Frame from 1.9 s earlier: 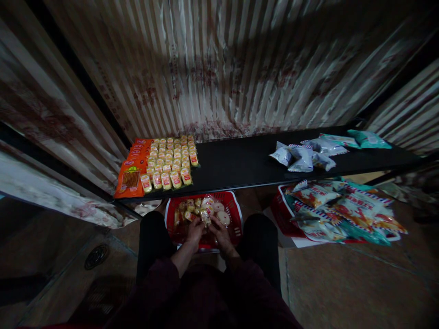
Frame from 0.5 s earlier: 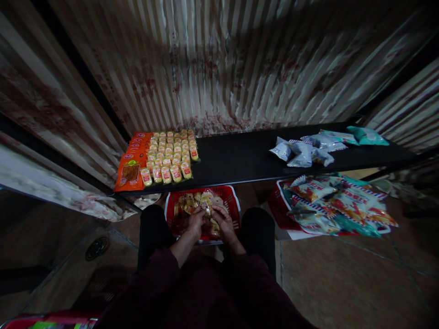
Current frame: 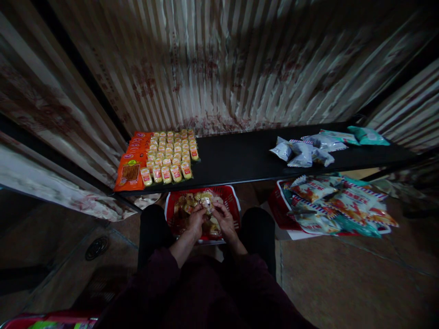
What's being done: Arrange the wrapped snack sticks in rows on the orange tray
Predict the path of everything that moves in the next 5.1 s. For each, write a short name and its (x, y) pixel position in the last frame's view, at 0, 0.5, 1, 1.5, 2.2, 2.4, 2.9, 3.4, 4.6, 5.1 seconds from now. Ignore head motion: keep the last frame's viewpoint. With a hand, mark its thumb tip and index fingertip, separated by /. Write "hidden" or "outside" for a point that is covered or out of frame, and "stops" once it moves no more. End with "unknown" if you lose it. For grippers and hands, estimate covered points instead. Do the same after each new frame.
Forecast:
yellow wrapped snack with red label: (206, 205) (208, 204) (210, 203) (212, 201) (213, 199) (213, 196) (212, 187) (207, 176) (199, 159) (197, 159)

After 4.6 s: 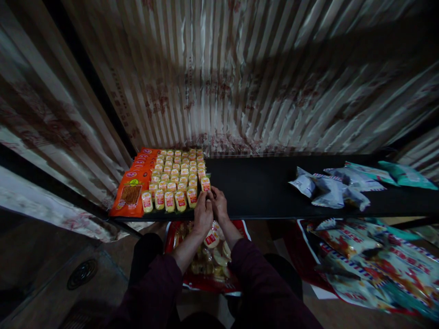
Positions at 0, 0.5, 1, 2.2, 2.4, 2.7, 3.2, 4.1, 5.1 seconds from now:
left hand: (208, 200)/(209, 192) (207, 197)/(208, 189) (208, 196)/(208, 189) (210, 197)/(207, 188) (209, 196)/(206, 188) (210, 197)/(206, 188) (210, 198)/(210, 189) (200, 261)/(205, 257) (199, 256)/(197, 252)
right hand: (209, 191)/(208, 187) (206, 191)/(205, 186) (207, 192)/(206, 186) (209, 195)/(206, 186) (209, 196)/(206, 186) (209, 195)/(207, 187) (211, 197)/(208, 187) (209, 259)/(204, 250) (211, 258)/(208, 255)

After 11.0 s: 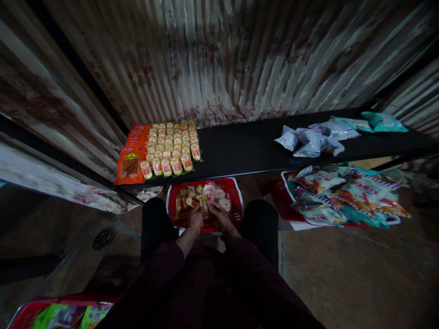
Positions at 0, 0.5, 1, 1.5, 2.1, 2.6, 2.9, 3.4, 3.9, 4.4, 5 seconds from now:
yellow wrapped snack with red label: (203, 204) (203, 204) (205, 201) (208, 202) (209, 199) (208, 197) (208, 195) (208, 183) (206, 177) (204, 168) (199, 159)
left hand: (204, 208)/(205, 205) (204, 207)/(205, 204) (206, 208)/(204, 201) (204, 212)/(204, 201) (204, 210)/(206, 204) (201, 208)/(203, 204) (202, 206)/(204, 202) (202, 200)/(205, 189) (201, 197)/(204, 182) (201, 190)/(202, 175) (199, 179)/(200, 165)

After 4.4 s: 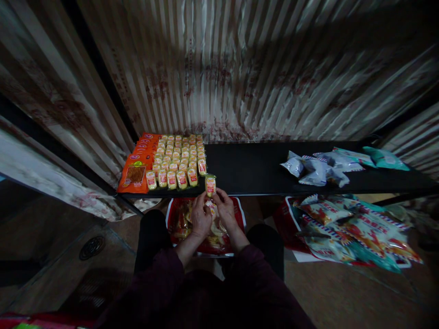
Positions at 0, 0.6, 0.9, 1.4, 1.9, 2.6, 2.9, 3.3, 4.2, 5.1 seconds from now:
yellow wrapped snack with red label: (211, 186) (206, 175) stops
left hand: (205, 207)/(207, 192) (204, 196)/(206, 181) (204, 193)/(206, 179) (203, 192)/(205, 178) (203, 193)/(206, 178) (205, 194)/(205, 178) (204, 195)/(206, 178) (205, 196)/(206, 179) (205, 195)/(206, 179) (205, 199)/(209, 185)
right hand: (213, 193)/(213, 189) (209, 181)/(209, 179) (209, 178)/(208, 177) (207, 177)/(207, 177) (207, 178)/(207, 178) (207, 178)/(206, 173) (207, 179)/(206, 174) (208, 180)/(207, 173) (207, 180)/(205, 170) (211, 186)/(209, 180)

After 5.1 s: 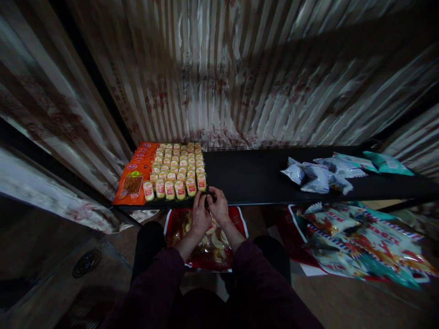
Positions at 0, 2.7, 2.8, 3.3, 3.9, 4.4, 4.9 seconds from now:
left hand: (204, 209)/(208, 195) (205, 246)/(208, 238) (202, 247)/(207, 237) (202, 241)/(206, 225) (206, 230)/(206, 221) (209, 226)/(209, 223) (209, 223)/(207, 222)
right hand: (210, 196)/(208, 189) (208, 239)/(206, 244) (208, 239)/(206, 242) (208, 239)/(208, 235) (210, 243)/(211, 237) (212, 241)/(209, 235) (212, 240)/(211, 235)

